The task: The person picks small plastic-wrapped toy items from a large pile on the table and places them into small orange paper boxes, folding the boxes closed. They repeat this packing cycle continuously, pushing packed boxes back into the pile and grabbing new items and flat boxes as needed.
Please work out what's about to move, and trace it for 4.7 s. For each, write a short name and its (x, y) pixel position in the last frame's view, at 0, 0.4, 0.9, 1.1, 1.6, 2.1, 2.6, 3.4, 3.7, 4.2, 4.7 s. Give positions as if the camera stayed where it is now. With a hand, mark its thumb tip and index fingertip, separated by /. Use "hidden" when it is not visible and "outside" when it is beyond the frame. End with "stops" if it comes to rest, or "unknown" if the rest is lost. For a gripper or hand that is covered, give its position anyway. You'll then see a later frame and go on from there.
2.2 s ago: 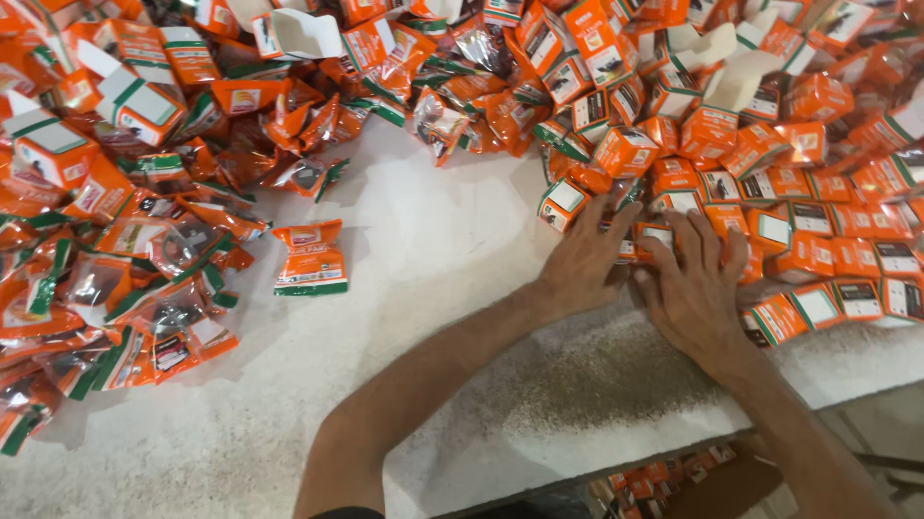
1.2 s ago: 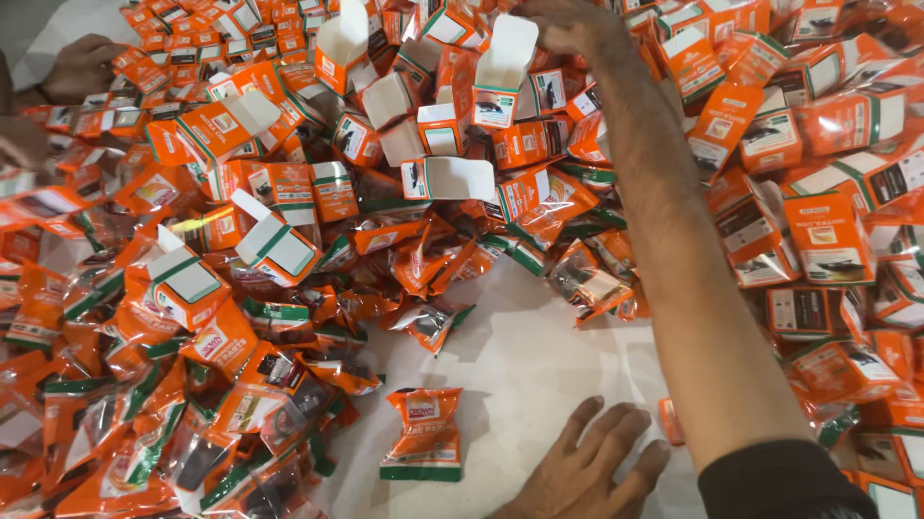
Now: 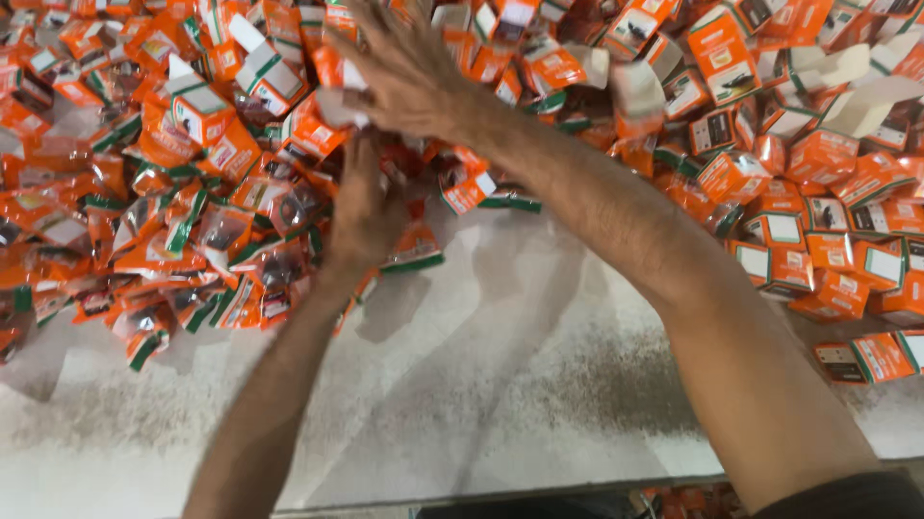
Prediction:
small orange paper box: hidden hidden (540, 302) (534, 312) (524, 307) (513, 296) (524, 298) (521, 311) (523, 314) (529, 318) (522, 310)
small orange paper box: (637, 98) (655, 169) (665, 215) stops
orange and green plastic packet: (413, 244) (413, 244) (420, 227) (427, 250) (524, 315) (523, 315) (517, 300) (515, 312) hidden hidden hidden
left hand: (398, 177)/(385, 131) (379, 306)/(361, 266) (419, 247)/(419, 208) (426, 257)/(428, 234) (508, 344)/(519, 317) (514, 318)/(519, 298) (521, 300)/(504, 280) (492, 302)/(506, 300) (507, 306)/(507, 298) (521, 337)/(521, 322) (505, 342)/(512, 321)
right hand: (333, 102)/(330, 24) (461, 313)/(440, 265) (534, 327)/(541, 273) (530, 338)/(533, 290) (538, 342)/(526, 295) (520, 347)/(526, 288) (522, 340)/(528, 278) (532, 346)/(527, 305) (532, 346)/(533, 312) (533, 344)/(550, 309) (570, 313)/(570, 264)

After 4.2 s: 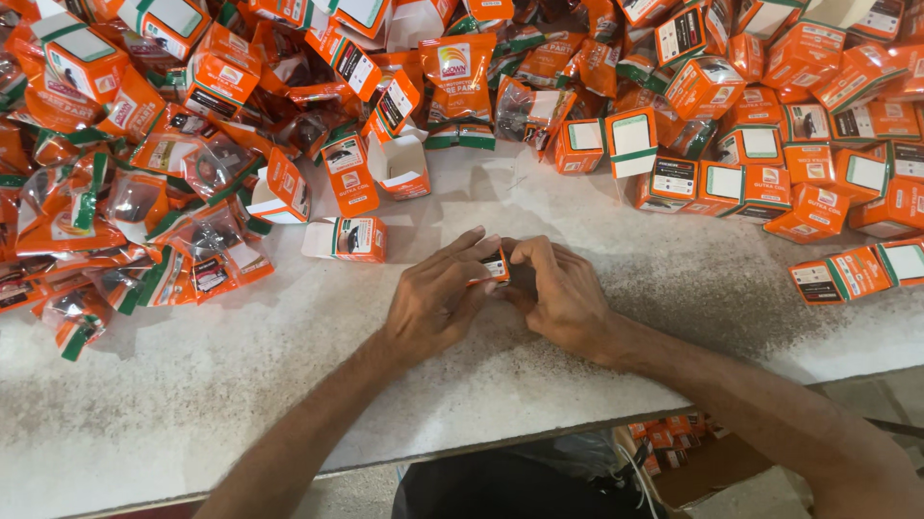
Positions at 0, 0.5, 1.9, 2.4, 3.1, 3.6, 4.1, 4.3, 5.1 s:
small orange paper box: (491, 267) (485, 259) (626, 213) stops
small orange paper box: (631, 141) (631, 141) (479, 241) (489, 240) (479, 253) (482, 260) (488, 261) (505, 244) (599, 99)
small orange paper box: (352, 239) (352, 239) (352, 239) (352, 239) (352, 239) (352, 239) (352, 239) (352, 239) (510, 236)
orange and green plastic packet: (531, 114) (531, 114) (484, 273) (484, 247) (479, 261) hidden hidden hidden hidden
left hand: (489, 287)/(487, 272) (476, 293)/(481, 271) (477, 293)/(483, 260) (484, 240)/(466, 223) (474, 243)/(474, 237) (472, 288)/(476, 261) (472, 301)/(488, 275) (450, 288)/(449, 259) (463, 139)/(479, 88)
right hand: (506, 293)/(519, 255) (539, 257)/(534, 205) (504, 296)/(489, 234) (496, 284)/(500, 222) (496, 285)/(491, 247) (494, 289)/(499, 226) (496, 292)/(486, 231) (512, 245)/(507, 205) (503, 268)/(518, 212)

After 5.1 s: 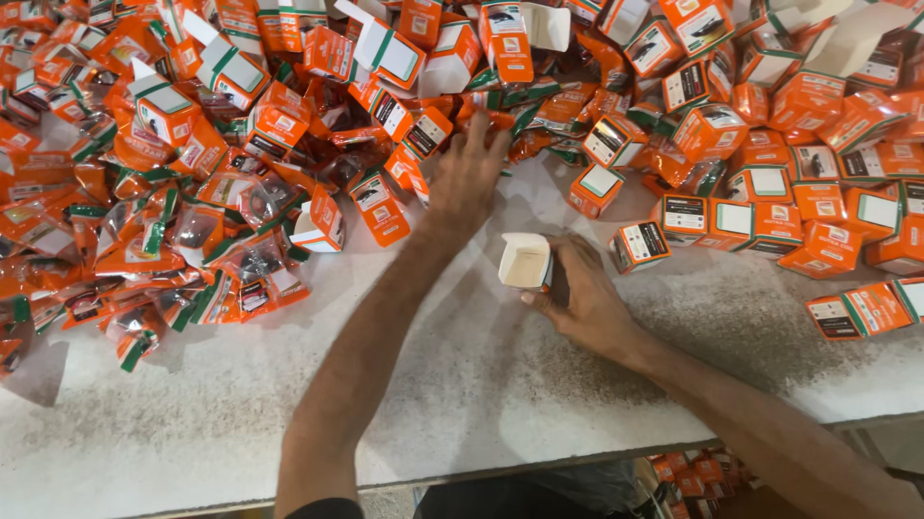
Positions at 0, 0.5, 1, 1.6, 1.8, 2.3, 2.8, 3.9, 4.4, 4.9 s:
small orange paper box: (527, 265) (528, 277) (516, 283) (500, 282) (490, 280) (492, 280) (502, 281) (503, 289) (632, 143) (631, 200)
small orange paper box: (424, 195) (424, 195) (424, 195) (424, 195) (424, 195) (424, 195) (424, 195) (424, 195) (427, 192) (513, 265)
orange and green plastic packet: (484, 118) (456, 138) (499, 279) (500, 282) (497, 282) hidden hidden hidden hidden hidden
left hand: (485, 176)/(501, 130) (460, 164)/(470, 140) (496, 299)/(496, 278) (490, 273)/(452, 243) (485, 268)/(481, 267) (484, 271)/(487, 264) (492, 302)/(494, 285) (489, 317)/(496, 301) (430, 224)/(431, 191) (490, 195)/(495, 157)
right hand: (522, 297)/(536, 244) (518, 305)/(529, 255) (522, 314)/(519, 260) (512, 310)/(515, 253) (510, 311)/(500, 259) (510, 310)/(501, 274) (510, 309)/(523, 268) (513, 311)/(519, 265) (555, 233)/(621, 175) (510, 298)/(518, 248)

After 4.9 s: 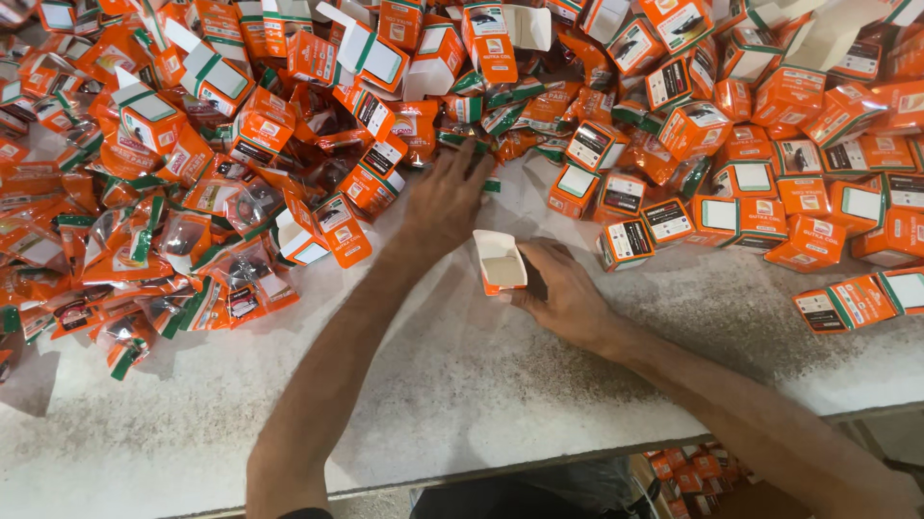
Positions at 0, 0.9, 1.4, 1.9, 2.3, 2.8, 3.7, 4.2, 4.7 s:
small orange paper box: (501, 265) (497, 268) (487, 273) (487, 273) (493, 279) (496, 279) (659, 180) stops
small orange paper box: (374, 176) (374, 176) (374, 176) (374, 176) (374, 176) (374, 176) (506, 254) (511, 272) (493, 268)
orange and green plastic packet: (474, 167) (494, 276) (487, 274) (487, 276) hidden hidden hidden hidden hidden
orange and green plastic packet: (414, 130) (414, 130) (414, 130) (414, 130) (414, 130) (414, 130) (424, 150) (485, 280) (498, 269)
left hand: (480, 196)/(484, 157) (505, 298)/(494, 258) (493, 269)/(487, 256) (466, 264)/(479, 266) (490, 300)/(489, 262) (498, 319)/(486, 299) (445, 190)/(433, 162) (467, 293)/(459, 276) (490, 274)/(482, 247)
right hand: (502, 298)/(509, 248) (506, 311)/(504, 261) (494, 311)/(499, 252) (507, 307)/(499, 278) (502, 306)/(515, 263) (517, 311)/(504, 285) (507, 289)/(515, 230) (503, 303)/(506, 256) (495, 308)/(503, 249)

